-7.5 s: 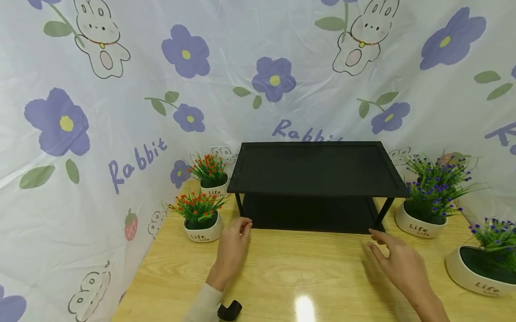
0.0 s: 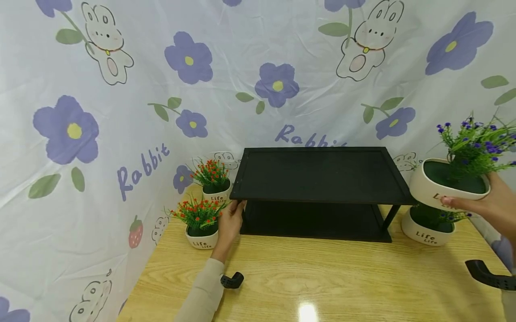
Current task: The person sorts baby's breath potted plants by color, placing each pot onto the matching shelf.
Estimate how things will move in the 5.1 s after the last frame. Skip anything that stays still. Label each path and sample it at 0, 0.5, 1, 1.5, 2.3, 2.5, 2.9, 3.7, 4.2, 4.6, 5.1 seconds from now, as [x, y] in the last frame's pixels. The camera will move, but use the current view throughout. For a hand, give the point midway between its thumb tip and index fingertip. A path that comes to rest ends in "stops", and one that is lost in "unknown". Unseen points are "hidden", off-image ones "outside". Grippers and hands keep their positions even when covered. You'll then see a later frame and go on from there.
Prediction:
purple baby's breath plant in white pot: [458, 174] [432, 161] [404, 152] [374, 143] [336, 142] [325, 143] [307, 142] [275, 144] [265, 146] [263, 149] [264, 151]
right hand: [455, 180] [430, 168] [402, 156] [372, 148] [334, 147] [323, 147] [305, 146] [274, 149] [263, 151] [260, 153] [261, 156]

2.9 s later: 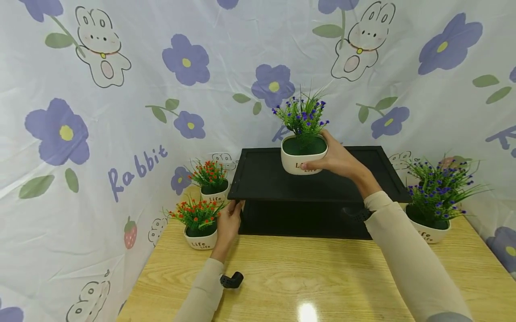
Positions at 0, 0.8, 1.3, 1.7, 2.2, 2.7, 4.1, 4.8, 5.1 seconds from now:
purple baby's breath plant in white pot: [304, 141] [272, 144] [262, 146] [260, 149] stops
right hand: [302, 146] [271, 149] [260, 151] [258, 153] [259, 156] [259, 156] [310, 155] [352, 156] [372, 159]

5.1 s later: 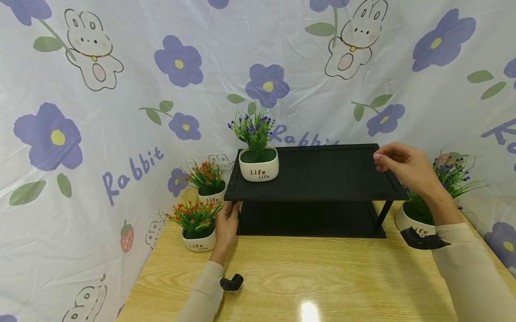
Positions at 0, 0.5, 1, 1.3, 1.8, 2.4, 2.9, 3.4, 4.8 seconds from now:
right hand: [367, 158] [400, 166] [433, 177] [452, 188] [459, 203] [450, 211] [432, 213] unknown

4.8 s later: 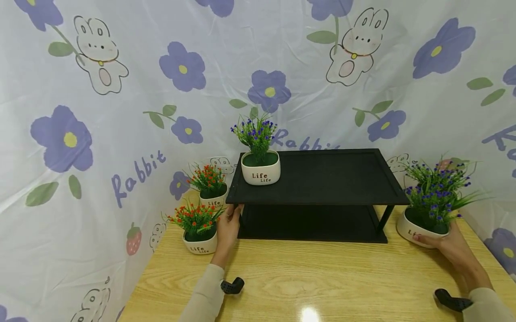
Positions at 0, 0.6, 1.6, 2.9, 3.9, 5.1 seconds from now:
purple baby's breath plant with long grass in white pot: [430, 214] [434, 207] [444, 185] [428, 157] [389, 146] [339, 145]
right hand: [423, 219] [431, 214] [436, 186] [425, 164] [383, 151] [336, 150]

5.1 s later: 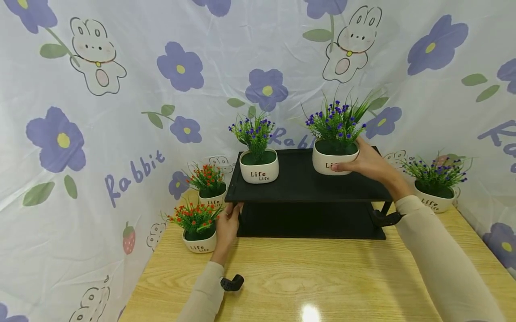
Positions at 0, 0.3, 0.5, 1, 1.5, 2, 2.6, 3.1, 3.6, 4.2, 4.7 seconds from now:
purple baby's breath plant with long grass in white pot: [336, 142] [327, 144] [319, 145] [309, 149] stops
right hand: [333, 148] [324, 149] [318, 150] [307, 155] [305, 156] [305, 157] [306, 156] [315, 154] [341, 152] [378, 158] [410, 170]

